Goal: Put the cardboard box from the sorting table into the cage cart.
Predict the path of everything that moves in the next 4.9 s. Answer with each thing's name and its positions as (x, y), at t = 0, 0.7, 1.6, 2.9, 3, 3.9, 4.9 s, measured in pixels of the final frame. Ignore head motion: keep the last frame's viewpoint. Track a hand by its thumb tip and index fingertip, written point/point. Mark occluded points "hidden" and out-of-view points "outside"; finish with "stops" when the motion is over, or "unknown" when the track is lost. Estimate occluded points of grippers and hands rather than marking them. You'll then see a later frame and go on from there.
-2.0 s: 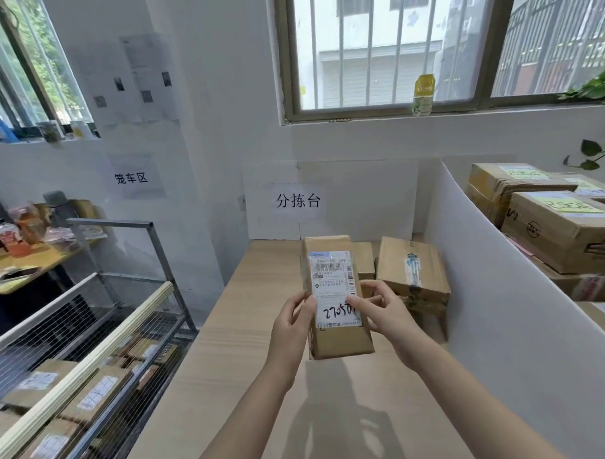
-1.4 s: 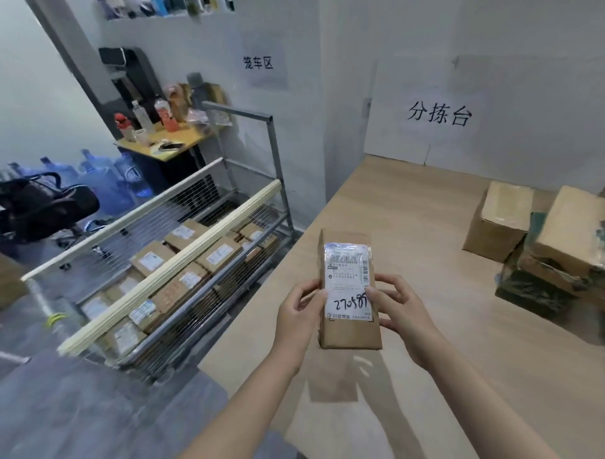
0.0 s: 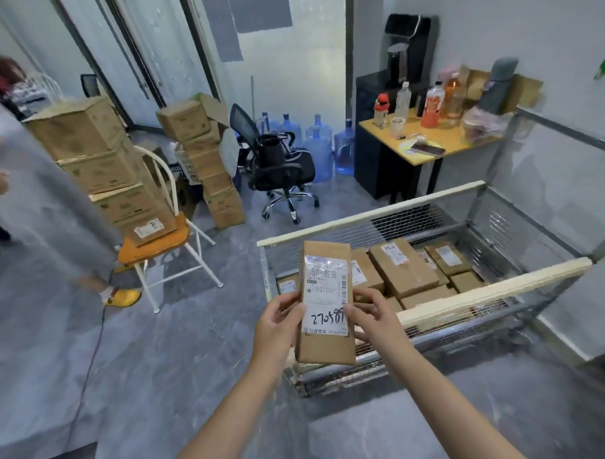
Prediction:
narrow cardboard box marked 270589: (326, 303) (416, 239) (464, 195) (421, 254) (421, 255) (427, 234) hidden
left hand: (303, 306)/(302, 294) (399, 233)/(399, 225) (454, 193)/(451, 190) (429, 258)/(412, 252) (431, 259)/(412, 253) (421, 250)/(418, 249) outside
right hand: (343, 306)/(348, 290) (432, 238)/(436, 230) (476, 191)/(476, 187) (432, 259)/(425, 252) (432, 259)/(425, 252) (449, 252)/(448, 248) outside

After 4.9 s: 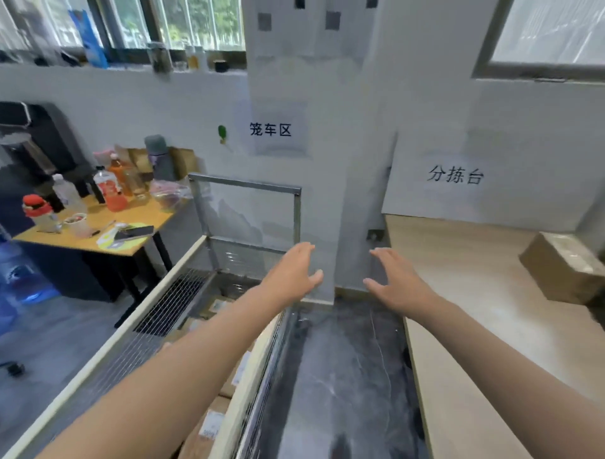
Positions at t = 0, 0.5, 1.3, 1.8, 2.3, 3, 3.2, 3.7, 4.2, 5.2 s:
small cardboard box marked 7786: (562, 267) (562, 267) (562, 267) (562, 267) (562, 267) (562, 267) (562, 267) (562, 262) (558, 267) outside
left hand: (321, 269)/(312, 242) (450, 329)/(446, 287) outside outside outside outside outside/(604, 257) (578, 265)/(560, 269) (570, 268)/(573, 280) outside
right hand: (364, 278)/(370, 250) (524, 368)/(539, 323) outside outside outside outside outside (586, 260)/(591, 261) (577, 267)/(598, 265) outside

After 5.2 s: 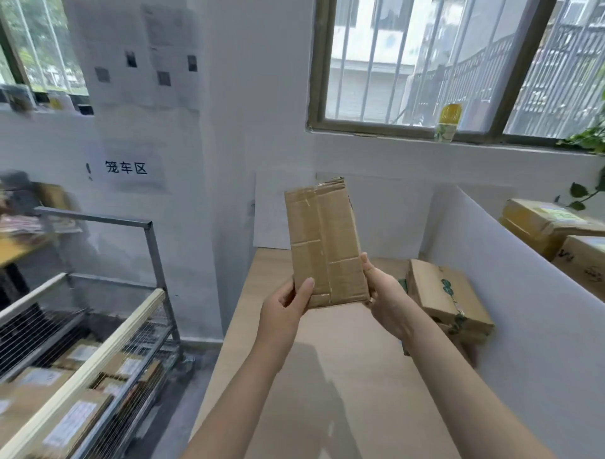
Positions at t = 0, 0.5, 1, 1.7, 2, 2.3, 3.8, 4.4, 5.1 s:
small cardboard box marked 7786: (326, 244) (327, 264) (337, 254) (326, 258) (326, 260) (330, 273) (10, 404) outside outside
left hand: (311, 279)/(319, 277) (293, 298)/(283, 270) (313, 276)/(301, 261) (287, 275)/(294, 269) (301, 280)/(289, 253) (306, 289)/(296, 268) outside outside outside
right hand: (357, 255)/(341, 265) (352, 284)/(367, 267) (384, 269)/(373, 269) (365, 269)/(346, 270) (352, 276)/(345, 267) (344, 286)/(345, 273) (4, 428)/(11, 400) outside outside

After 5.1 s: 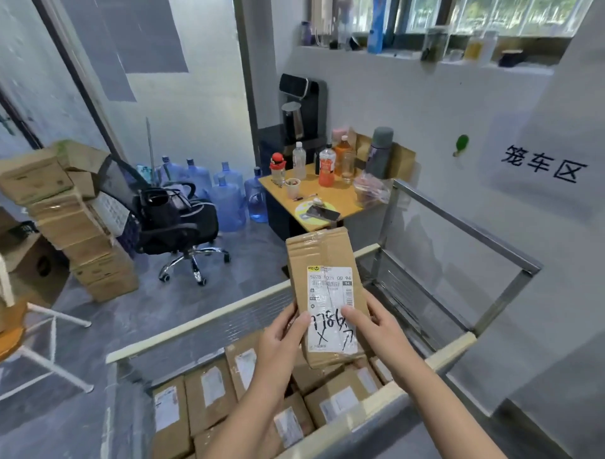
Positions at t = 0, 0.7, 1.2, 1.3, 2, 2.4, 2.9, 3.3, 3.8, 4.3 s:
small cardboard box marked 7786: (327, 296) (356, 279) (374, 325) (375, 332) (367, 364) (370, 367) (366, 369) stops
left hand: (310, 313)/(308, 298) (345, 290)/(344, 286) (365, 329)/(360, 321) (367, 336)/(363, 331) (359, 364)/(360, 364) (358, 365)/(361, 368) (352, 366)/(354, 366) (357, 344)/(356, 349) (353, 273)/(350, 270) (458, 235)/(452, 219)
right hand: (341, 307)/(342, 284) (364, 277)/(362, 272) (383, 328)/(382, 320) (385, 335)/(381, 324) (376, 361)/(373, 359) (378, 362)/(377, 364) (373, 363)/(373, 367) (373, 348)/(376, 347) (379, 280)/(381, 274) (505, 268)/(519, 248)

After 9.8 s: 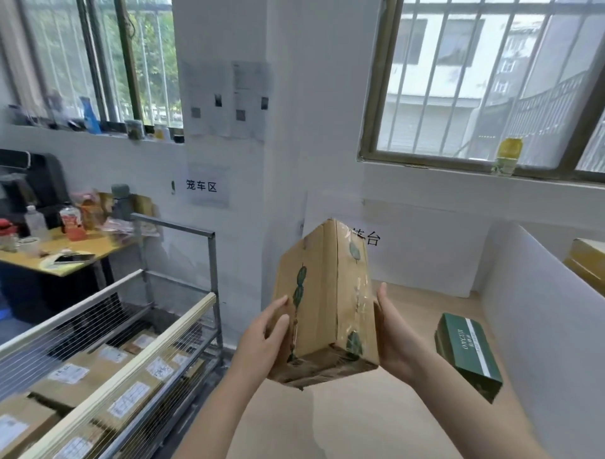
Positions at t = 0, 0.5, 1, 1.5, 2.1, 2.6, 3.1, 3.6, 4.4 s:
flat cardboard box with green leaf tape: (323, 303) (350, 304) (375, 318) (350, 321) (297, 366) (247, 390) (84, 382) outside (47, 299)
left hand: (287, 315)/(291, 295) (334, 314)/(333, 290) (365, 343)/(349, 318) (298, 345)/(295, 321) (244, 395)/(244, 389) (187, 438)/(183, 428) outside outside outside
right hand: (380, 284)/(343, 296) (377, 307)/(358, 312) (387, 317)/(366, 333) (384, 319)/(394, 309) (334, 356)/(337, 337) (290, 382)/(293, 360) (77, 374)/(92, 340) outside (56, 269)/(59, 255)

